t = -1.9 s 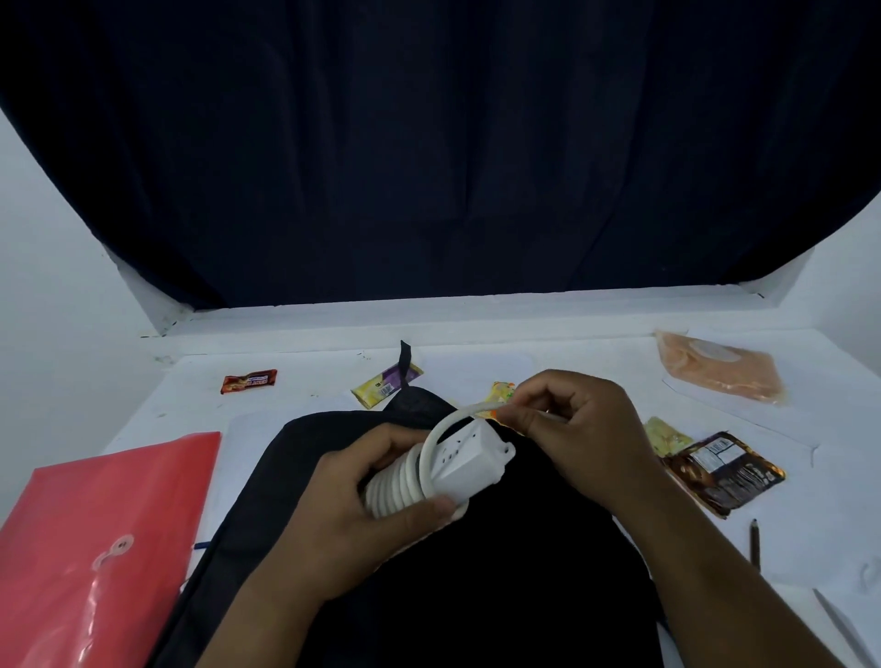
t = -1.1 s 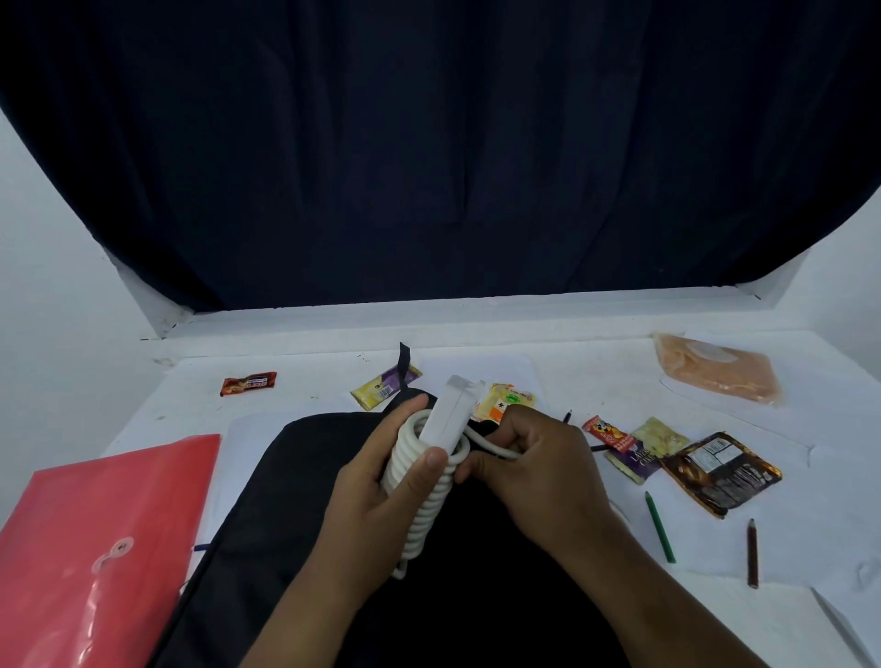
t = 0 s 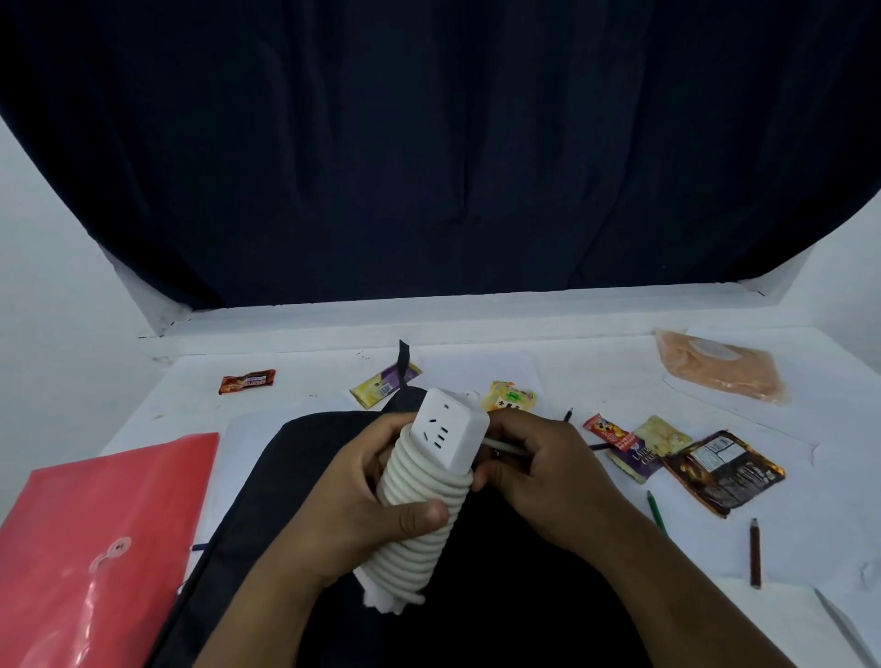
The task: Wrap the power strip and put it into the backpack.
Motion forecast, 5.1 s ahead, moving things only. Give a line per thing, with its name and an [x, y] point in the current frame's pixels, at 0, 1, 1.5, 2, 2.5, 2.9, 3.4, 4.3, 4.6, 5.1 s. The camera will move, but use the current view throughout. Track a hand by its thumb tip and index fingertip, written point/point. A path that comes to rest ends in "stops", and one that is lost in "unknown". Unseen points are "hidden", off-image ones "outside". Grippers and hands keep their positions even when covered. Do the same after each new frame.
white power strip with cord: [420, 499] [367, 456] [398, 451] [405, 461] [420, 485] [444, 519] [396, 482] [418, 470] [420, 482] [424, 502]
left hand: [458, 504]/[448, 423] [399, 419]/[363, 400] [443, 434]/[404, 386] [443, 464]/[410, 436] [452, 471]/[429, 447] [479, 516]/[455, 435] [412, 442]/[406, 409] [461, 462]/[442, 412] [472, 514]/[442, 436] [475, 518]/[452, 462]
right hand: [475, 474]/[458, 434] [501, 436]/[499, 457] [450, 419]/[484, 446] [429, 442]/[447, 465] [501, 428]/[507, 410] [488, 427]/[492, 425] [480, 454]/[457, 447] [495, 476]/[475, 476] [483, 478]/[468, 450] [488, 470]/[480, 451]

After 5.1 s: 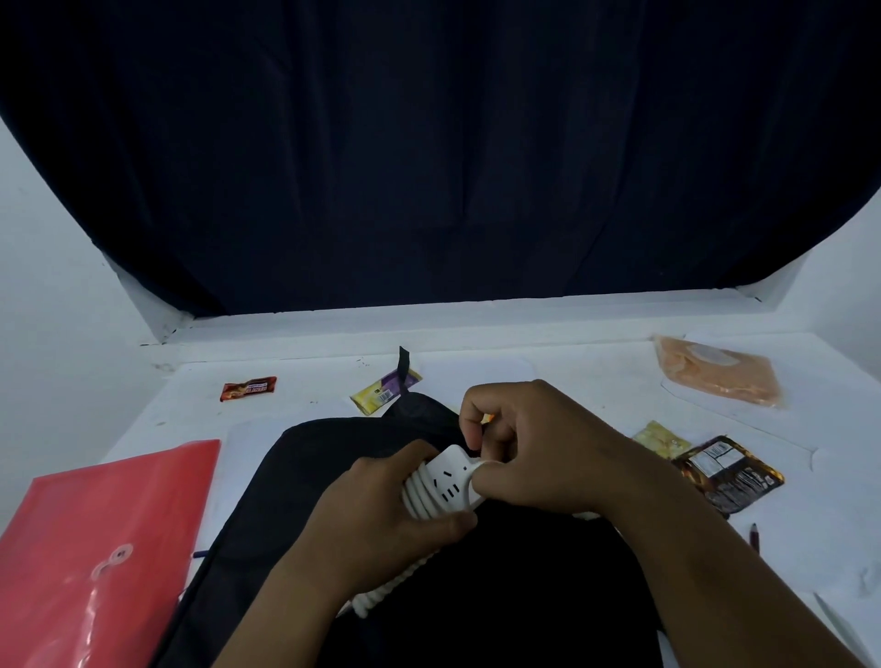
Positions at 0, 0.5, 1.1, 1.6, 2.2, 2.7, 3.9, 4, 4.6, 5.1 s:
white power strip with cord: [424, 507] [428, 526] [437, 528] [432, 506] [513, 555] [603, 583] [653, 539] [670, 527] [704, 577] [723, 543]
black backpack: [424, 592] [424, 592] [424, 592] [424, 592] [424, 592] [424, 592] [424, 592] [424, 592] [424, 592] [550, 587]
left hand: [474, 522]/[452, 467] [474, 542]/[460, 481] [493, 542]/[462, 440] [472, 481]/[445, 437] [524, 504]/[507, 438] [579, 511]/[564, 473] [594, 464]/[600, 449] [614, 457]/[611, 436] [599, 580]/[587, 562] [561, 621]/outside
right hand: [487, 475]/[479, 456] [460, 455]/[462, 442] [457, 438]/[497, 464] [470, 447]/[455, 430] [534, 469]/[536, 447] [615, 504]/[595, 457] [651, 520]/[637, 437] [669, 508]/[647, 422] [687, 544]/[643, 505] [698, 511]/[679, 480]

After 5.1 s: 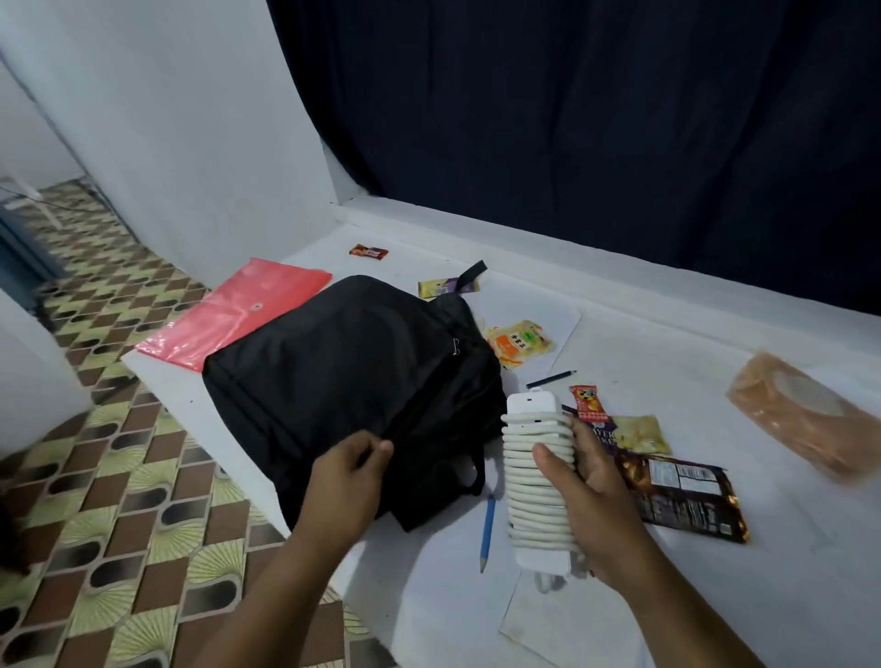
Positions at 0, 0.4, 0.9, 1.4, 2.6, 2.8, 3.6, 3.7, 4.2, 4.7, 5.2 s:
white power strip with cord: [538, 482] [532, 486] [503, 491] [436, 450] [315, 438] [310, 428] [319, 427] [321, 434] [320, 416] hidden hidden
black backpack: [355, 393] [357, 404] [354, 403] [340, 404] [354, 380] [350, 382] [328, 378] [324, 376] [308, 375] [294, 373] [316, 390]
left hand: [385, 442]/[374, 472] [423, 504]/[403, 497] [245, 370]/[260, 360] [328, 413]/[307, 353] [278, 359]/[278, 320] [276, 354]/[275, 315] [288, 371]/[289, 335] [290, 373]/[290, 336] [292, 371]/[291, 336] [295, 386]/[299, 348] [376, 451]/[398, 418]
right hand: [535, 449]/[539, 420] [530, 450]/[532, 420] [499, 458]/[503, 419] [430, 421]/[439, 384] [305, 468]/[319, 405] [301, 450]/[307, 402] [289, 440]/[331, 439] [300, 452]/[321, 436] [309, 424]/[303, 411] [293, 443]/[299, 441] [467, 447]/[501, 419]

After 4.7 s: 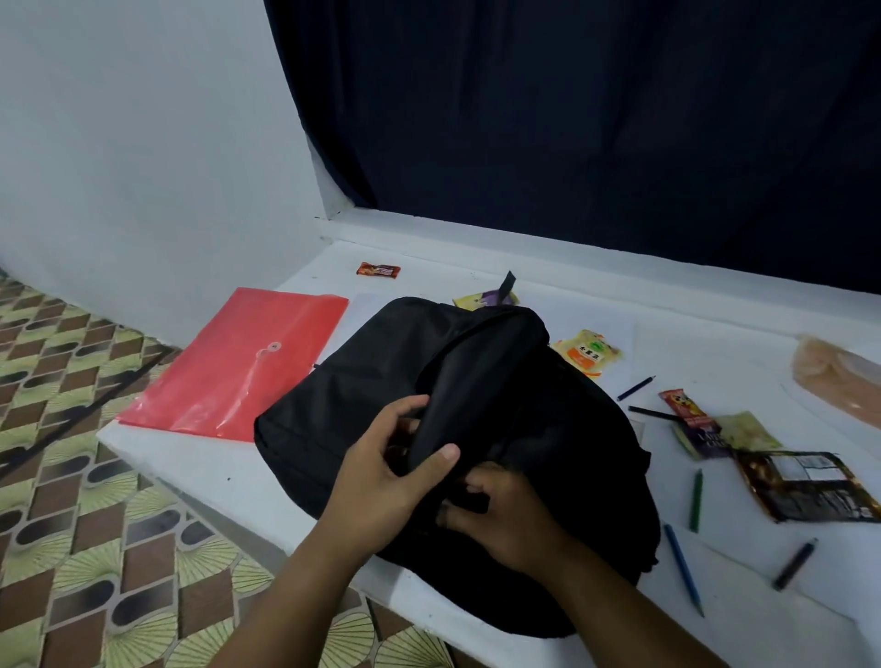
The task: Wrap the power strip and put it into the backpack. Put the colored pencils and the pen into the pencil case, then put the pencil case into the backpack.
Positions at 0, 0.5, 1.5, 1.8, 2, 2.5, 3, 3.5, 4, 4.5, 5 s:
black backpack: [461, 434] [430, 443] [427, 430] [394, 400] [390, 369] [386, 336] [390, 351] [389, 395] [430, 411] stops
red colored pencil box: hidden hidden hidden [540, 370] [540, 370] [540, 370] [532, 392] [656, 440] [697, 601] [649, 597] [661, 599]
left hand: [453, 449]/[434, 399] [579, 511]/[560, 463] [610, 522]/[596, 473] [486, 466]/[478, 389] [384, 358]/[374, 316] [342, 305]/[321, 261] [383, 329]/[365, 289] [498, 422]/[489, 363] [643, 582]/[647, 533] [666, 604]/[672, 570] [678, 620]/[708, 603]
right hand: [436, 515]/[441, 511] [623, 480]/[642, 442] [579, 446]/[560, 451] [500, 373]/[506, 358] [514, 329]/[495, 331] [508, 420]/[541, 382] [521, 417]/[556, 394] [634, 473]/[684, 450] [664, 642]/[737, 633] outside/[770, 653] [787, 555]/[810, 538]

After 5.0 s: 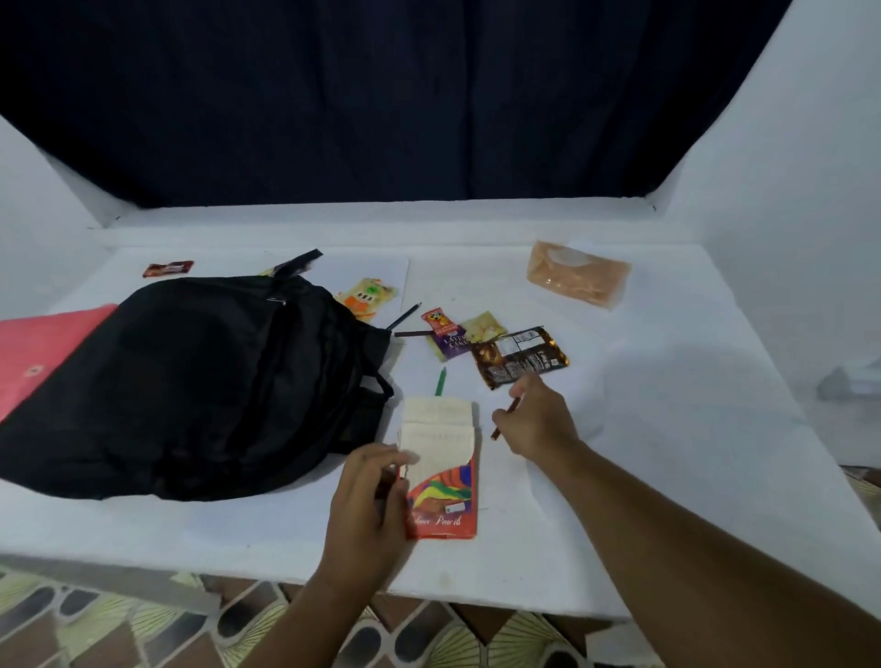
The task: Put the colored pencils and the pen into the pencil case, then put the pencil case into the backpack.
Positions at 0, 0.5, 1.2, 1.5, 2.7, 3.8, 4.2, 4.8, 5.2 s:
red colored pencil box: [440, 479] [482, 490] [487, 493] [485, 492] [484, 492] [495, 499] [484, 491] stops
brown colored pencil: [507, 415] [522, 423] [519, 440] [518, 457] [519, 469] stops
blue colored pencil: [416, 439] [416, 439] [416, 439] [416, 439] [417, 402] [509, 443] [504, 453] [510, 464] [511, 466]
left hand: [393, 483]/[405, 462] [453, 486]/[456, 473] [461, 494]/[453, 474] [461, 490]/[453, 472] [427, 400]/[424, 403] [500, 454]/[510, 459] [461, 462]/[458, 451] stops
right hand: [494, 411]/[511, 393] [517, 420]/[536, 396] [501, 447]/[511, 424] [503, 450]/[505, 433] [517, 428]/[520, 439] [508, 433]/[511, 419] [498, 443]/[508, 423] [495, 464]/[499, 437] [499, 458]/[499, 442]

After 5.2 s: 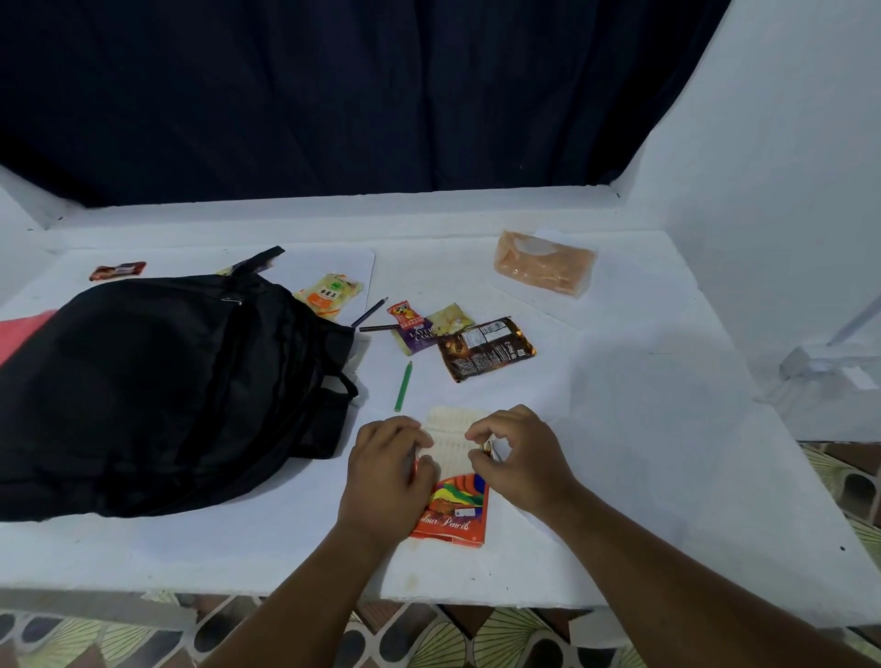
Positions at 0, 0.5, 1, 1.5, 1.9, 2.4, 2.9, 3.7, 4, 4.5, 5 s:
green colored pencil: [403, 387] [403, 379] [452, 404] [470, 439] [471, 449] [475, 451] [479, 454] [475, 468] [473, 461] stops
left hand: [428, 453]/[427, 447] [403, 385]/[394, 388] [450, 430]/[443, 435] [468, 432]/[471, 445] [471, 446]/[479, 415] [475, 458]/[480, 416] [482, 463]/[486, 414] [479, 469]/[482, 449] [476, 461]/[480, 434] [371, 348]/[381, 343] [365, 308]/[357, 305]
right hand: [467, 452]/[468, 436] [456, 448]/[463, 427] [501, 413]/[504, 415] [518, 425]/[510, 418] [499, 445]/[505, 431] [478, 463]/[494, 431] [479, 466]/[493, 431] [468, 492]/[486, 424] [469, 488]/[486, 415] [439, 399]/[451, 363] [392, 326]/[392, 330]

